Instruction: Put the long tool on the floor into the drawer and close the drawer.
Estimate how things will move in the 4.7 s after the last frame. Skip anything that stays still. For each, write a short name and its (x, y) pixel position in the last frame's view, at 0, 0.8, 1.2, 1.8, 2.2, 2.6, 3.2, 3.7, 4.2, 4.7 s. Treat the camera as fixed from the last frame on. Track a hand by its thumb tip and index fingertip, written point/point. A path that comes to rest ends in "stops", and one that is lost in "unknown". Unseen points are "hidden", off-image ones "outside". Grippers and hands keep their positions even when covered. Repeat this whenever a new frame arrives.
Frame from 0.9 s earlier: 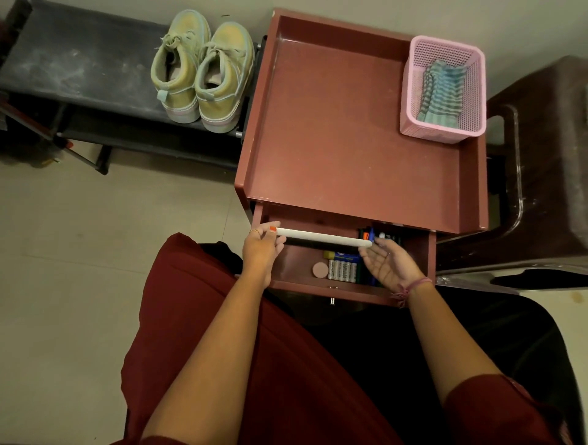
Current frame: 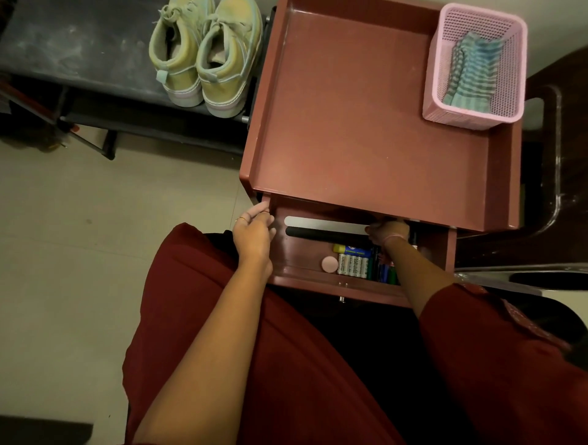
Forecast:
left hand: (265, 214)/(267, 204) (263, 212)/(263, 203) (262, 211)/(263, 202) (257, 213)/(258, 204) (257, 217)/(258, 208) (262, 221)/(263, 210) (260, 209)/(259, 199) (262, 210)/(262, 201) (279, 236)/(283, 227) (307, 282)/(310, 292)
right hand: (368, 228)/(371, 232) (355, 233)/(353, 233) (352, 231)/(352, 231) (362, 231)/(359, 236) (398, 252)/(396, 258) (392, 260)/(372, 243) (364, 246)/(339, 222) (362, 255)/(341, 226) (394, 286)/(390, 274) (406, 312)/(393, 309)

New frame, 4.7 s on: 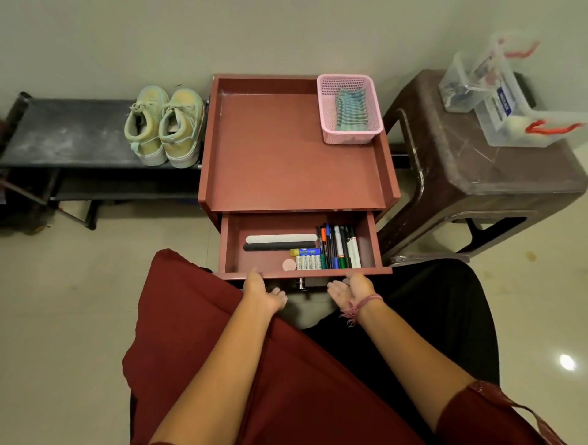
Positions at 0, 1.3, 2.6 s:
reddish-brown drawer: (300, 247) (298, 225) (297, 218)
left hand: (261, 266)/(270, 280) (228, 233)/(252, 234) (232, 213)/(253, 215)
right hand: (343, 275)/(338, 280) (347, 225)/(330, 235) (347, 208)/(328, 215)

